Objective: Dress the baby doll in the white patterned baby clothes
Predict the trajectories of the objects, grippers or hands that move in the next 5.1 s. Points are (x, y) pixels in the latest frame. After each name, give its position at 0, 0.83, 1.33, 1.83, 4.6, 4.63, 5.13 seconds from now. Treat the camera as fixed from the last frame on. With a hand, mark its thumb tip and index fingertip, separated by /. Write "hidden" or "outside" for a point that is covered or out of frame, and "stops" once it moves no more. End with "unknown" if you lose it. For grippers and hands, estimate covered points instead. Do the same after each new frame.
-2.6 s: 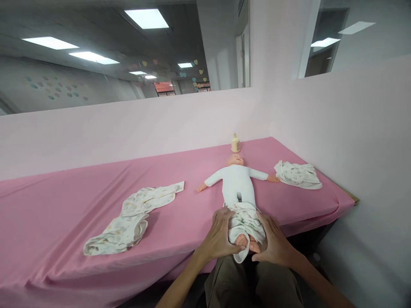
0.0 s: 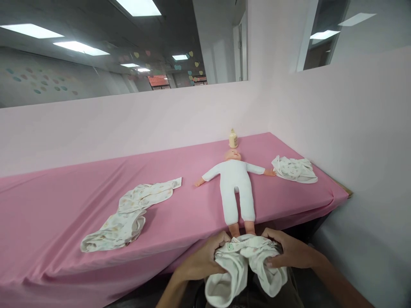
white baby pants with green pattern: (247, 261) (245, 163) (235, 163) (249, 154) (277, 151) stops
left hand: (231, 272)/(233, 248) (210, 125)/(198, 131) (231, 112)/(220, 120) (242, 107)/(245, 108) (214, 197)/(217, 194) (215, 197)/(217, 194) (219, 200)/(223, 196)
right hand: (269, 265)/(264, 248) (280, 132)/(304, 134) (274, 134)/(281, 135) (258, 111)/(267, 126) unknown

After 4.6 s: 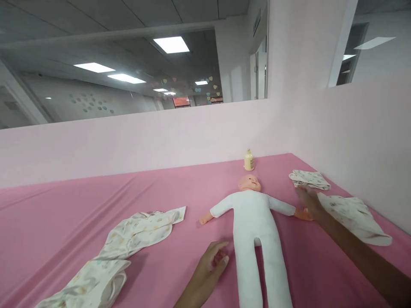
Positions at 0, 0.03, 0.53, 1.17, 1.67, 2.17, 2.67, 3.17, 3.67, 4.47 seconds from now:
white baby shirt with yellow pattern: (141, 231) (141, 231) (141, 231) (128, 235) (151, 212) (202, 257) (252, 228) (215, 279) (240, 269) outside
left hand: (228, 255)/(231, 245) (229, 255)/(232, 245) (236, 260)/(241, 252) (152, 234)/(155, 228) (141, 188)/(143, 187) (217, 199)/(215, 178) (274, 247)/(254, 209) (211, 205)/(221, 194) (185, 217)/(190, 210) (213, 239)/(203, 237)

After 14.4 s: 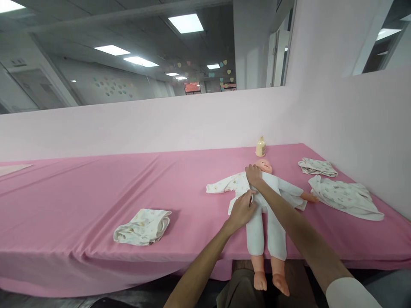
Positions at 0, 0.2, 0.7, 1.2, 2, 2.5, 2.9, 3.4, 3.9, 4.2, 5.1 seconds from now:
white baby shirt with yellow pattern: (236, 186) (237, 185) (238, 183) (284, 197) (283, 204) (286, 203) (288, 202) (291, 201) (292, 196) (282, 191) (274, 187)
baby doll with white body: (264, 197) (264, 197) (262, 191) (257, 190) (257, 192) (258, 193) (257, 193) (255, 193) (259, 192) (262, 194) (264, 194)
left hand: (251, 204)/(257, 195) (251, 205)/(256, 196) (289, 186)/(296, 180) (284, 183)/(283, 174) (290, 188)/(291, 181) (307, 192)/(300, 184) (302, 192)/(288, 192) (294, 195)/(288, 189) (283, 186)/(284, 187) (261, 188)/(258, 181) (257, 202)/(257, 201)
right hand: (248, 172)/(245, 172) (249, 175)/(247, 174) (309, 203)/(310, 209) (323, 190)/(321, 195) (289, 185)/(290, 180) unknown

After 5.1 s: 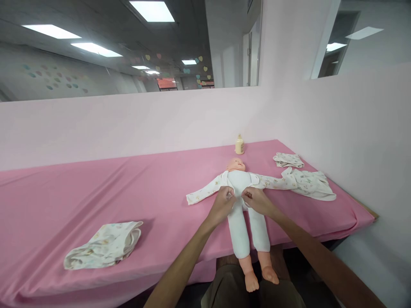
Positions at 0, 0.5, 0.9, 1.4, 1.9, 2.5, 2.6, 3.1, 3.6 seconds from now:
white baby shirt with yellow pattern: (249, 183) (245, 194) (242, 193) stops
left hand: (234, 200)/(234, 199) (227, 178)/(225, 181) (233, 174)/(228, 178) (231, 172)/(232, 174) (229, 172)/(230, 171) (233, 175)/(236, 174) stops

